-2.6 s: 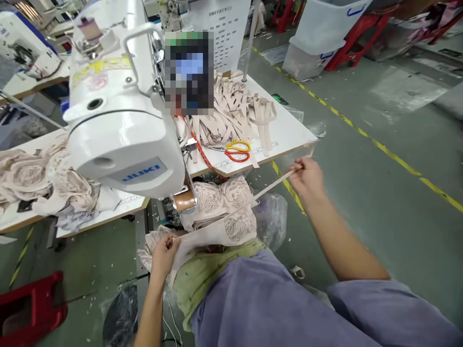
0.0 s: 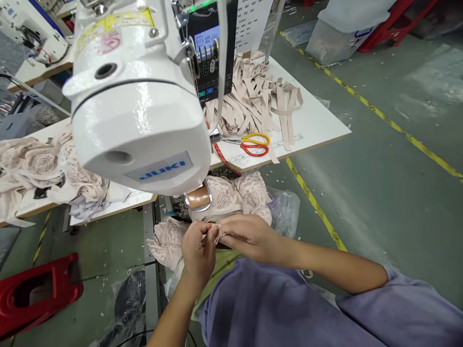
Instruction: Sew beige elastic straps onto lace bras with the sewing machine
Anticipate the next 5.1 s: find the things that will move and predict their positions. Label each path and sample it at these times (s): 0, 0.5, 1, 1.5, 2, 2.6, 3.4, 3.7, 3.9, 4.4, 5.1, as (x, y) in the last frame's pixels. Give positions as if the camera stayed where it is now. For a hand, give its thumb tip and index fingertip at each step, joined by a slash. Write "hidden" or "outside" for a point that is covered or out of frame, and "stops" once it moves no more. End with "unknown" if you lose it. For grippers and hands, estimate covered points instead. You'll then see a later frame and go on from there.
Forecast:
beige lace bra: (221, 239) (234, 238) (231, 238) (228, 233) (224, 218) (215, 217) (235, 208) (234, 207) (233, 207) (229, 210) (219, 265)
beige elastic strap: (218, 234) (224, 217) (225, 222) (220, 213) (202, 196) (198, 198) hidden hidden hidden hidden (191, 223)
left hand: (212, 227)/(215, 232) (214, 233)/(217, 230) (215, 228)/(218, 222) (207, 217)/(209, 219) (187, 214)/(197, 202) (183, 209)/(196, 203) (194, 206)/(195, 195) (196, 207)/(198, 195) (194, 206)/(196, 195) (189, 208)/(191, 199) (178, 236)/(187, 242)
right hand: (223, 236)/(219, 243) (225, 215)/(228, 223) (227, 226)/(226, 234) (216, 211)/(214, 216) (205, 197)/(216, 203) (208, 202)/(200, 193) (206, 182)/(193, 180) (208, 181)/(196, 178) (210, 182)/(196, 176) (210, 185)/(198, 177) (198, 254)/(197, 251)

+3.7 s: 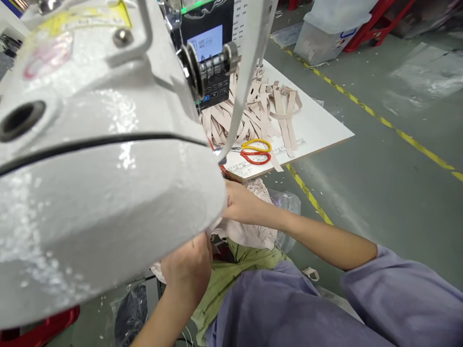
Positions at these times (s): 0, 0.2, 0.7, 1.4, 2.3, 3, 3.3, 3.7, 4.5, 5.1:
beige lace bra: (245, 234) (243, 234) (239, 237) (234, 315) (219, 277) (240, 257) (237, 267) (223, 275) (223, 276) (233, 258)
beige elastic strap: hidden hidden hidden (196, 258) (189, 251) (198, 246) (199, 255) (201, 262) (199, 264) (195, 249)
red and yellow scissors: (251, 151) (251, 151) (251, 151) (251, 151) (251, 151) (251, 151) (252, 162) (240, 262) (229, 264) (256, 236)
left hand: (200, 232)/(201, 219) (198, 232)/(199, 219) (192, 235)/(194, 224) (182, 276)/(192, 280) (188, 259)/(193, 257) (196, 251)/(198, 263) (195, 252)/(201, 249) (196, 255)/(205, 250) (196, 253)/(203, 258) (192, 252)/(194, 248)
right hand: (213, 203)/(198, 200) (215, 204)/(198, 198) (215, 209)/(201, 199) (208, 304)/(205, 293) (205, 262)/(198, 252) (242, 184)/(232, 179) (256, 166)/(253, 157) (249, 273)/(238, 253) (236, 272)/(226, 251) (257, 236)/(251, 224)

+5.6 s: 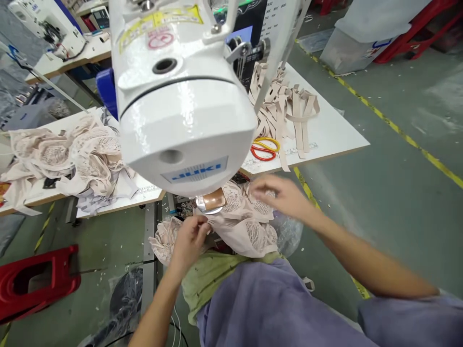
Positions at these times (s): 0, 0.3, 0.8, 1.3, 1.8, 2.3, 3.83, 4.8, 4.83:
beige lace bra: (245, 234) (253, 247) (247, 211) (244, 207) (244, 204) (241, 206) (241, 250) (239, 249) (240, 246)
beige elastic strap: (225, 221) (242, 219) hidden hidden hidden hidden (250, 244) (163, 223) (165, 217)
left hand: (208, 223)/(209, 227) (237, 230)/(236, 242) (214, 212)/(214, 203) (208, 206)/(208, 199) (207, 207)/(206, 199) (204, 208)/(204, 201) (233, 244)/(234, 238) (208, 220)/(200, 212) (208, 220)/(200, 212)
right hand: (250, 193)/(247, 192) (241, 234)/(226, 225) (218, 178)/(223, 176) (211, 172)/(212, 172) (213, 172)/(212, 170) (213, 172)/(215, 173) (248, 253)/(244, 256) (305, 245)/(297, 242) (306, 248)/(299, 243)

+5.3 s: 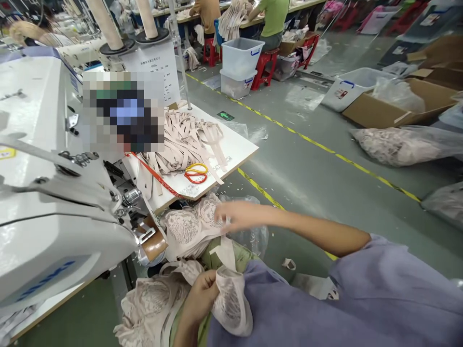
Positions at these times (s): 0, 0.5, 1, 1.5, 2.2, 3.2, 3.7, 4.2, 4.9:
beige lace bra: (221, 294) (203, 296) (192, 307) (198, 293) (169, 284) (169, 274) (170, 272) (177, 264) (175, 258)
beige elastic strap: (212, 167) (218, 174) (194, 255) (187, 258) (162, 249) hidden hidden (163, 242) (160, 242)
left hand: (229, 274)/(231, 288) (186, 277)/(186, 297) (179, 287)/(172, 314) (185, 288)/(189, 283) (146, 270)/(151, 262) (148, 256)/(153, 249) (149, 256)/(153, 248) (146, 264)/(150, 258) (147, 270)/(152, 266)
right hand: (220, 229)/(219, 220) (224, 188)/(222, 186) (184, 280)/(181, 282) (173, 278)/(172, 281) (147, 230)/(152, 228) (141, 228)/(136, 229) (143, 226)/(147, 227) (144, 224)/(147, 223) (144, 225)/(144, 223)

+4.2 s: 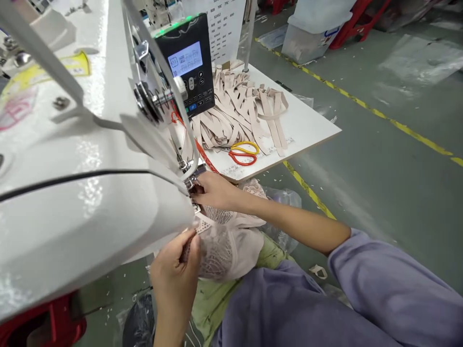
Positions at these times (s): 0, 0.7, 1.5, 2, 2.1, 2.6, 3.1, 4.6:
beige lace bra: (226, 249) (224, 241) (230, 241) (230, 238) (230, 238) (228, 238) (218, 248) (257, 271)
beige elastic strap: (203, 219) (201, 219) (205, 219) (205, 218) (205, 218) (205, 217) (198, 220) (229, 239)
left hand: (192, 240)/(194, 234) (194, 246)/(198, 243) (217, 244)/(204, 222) (209, 240)/(203, 221) (209, 240)/(202, 221) (207, 241)/(197, 223) (194, 235)/(182, 227) (210, 261)/(214, 259)
right hand: (190, 197)/(194, 197) (189, 198)/(189, 195) (191, 198)/(191, 199) (192, 195)/(188, 193) (193, 195)/(189, 193) (193, 194)/(191, 192) (202, 222)/(206, 210) (239, 244)/(232, 240)

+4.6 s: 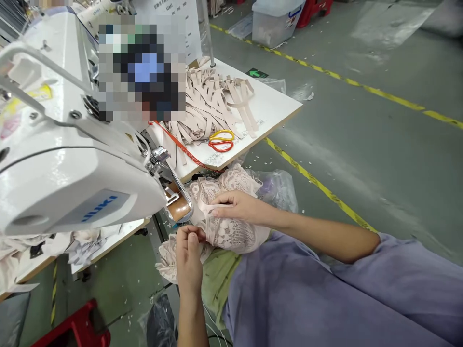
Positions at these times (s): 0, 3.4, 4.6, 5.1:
beige lace bra: (230, 232) (194, 246) (191, 244) (192, 241)
beige elastic strap: (205, 212) (218, 244) (212, 239) (214, 234)
left hand: (191, 232)/(198, 232) (205, 247)/(205, 238) (207, 245)/(211, 248) (206, 243)/(207, 243)
right hand: (211, 213)/(209, 213) (219, 256)/(212, 249) (212, 240)/(212, 245) (214, 238)/(212, 240)

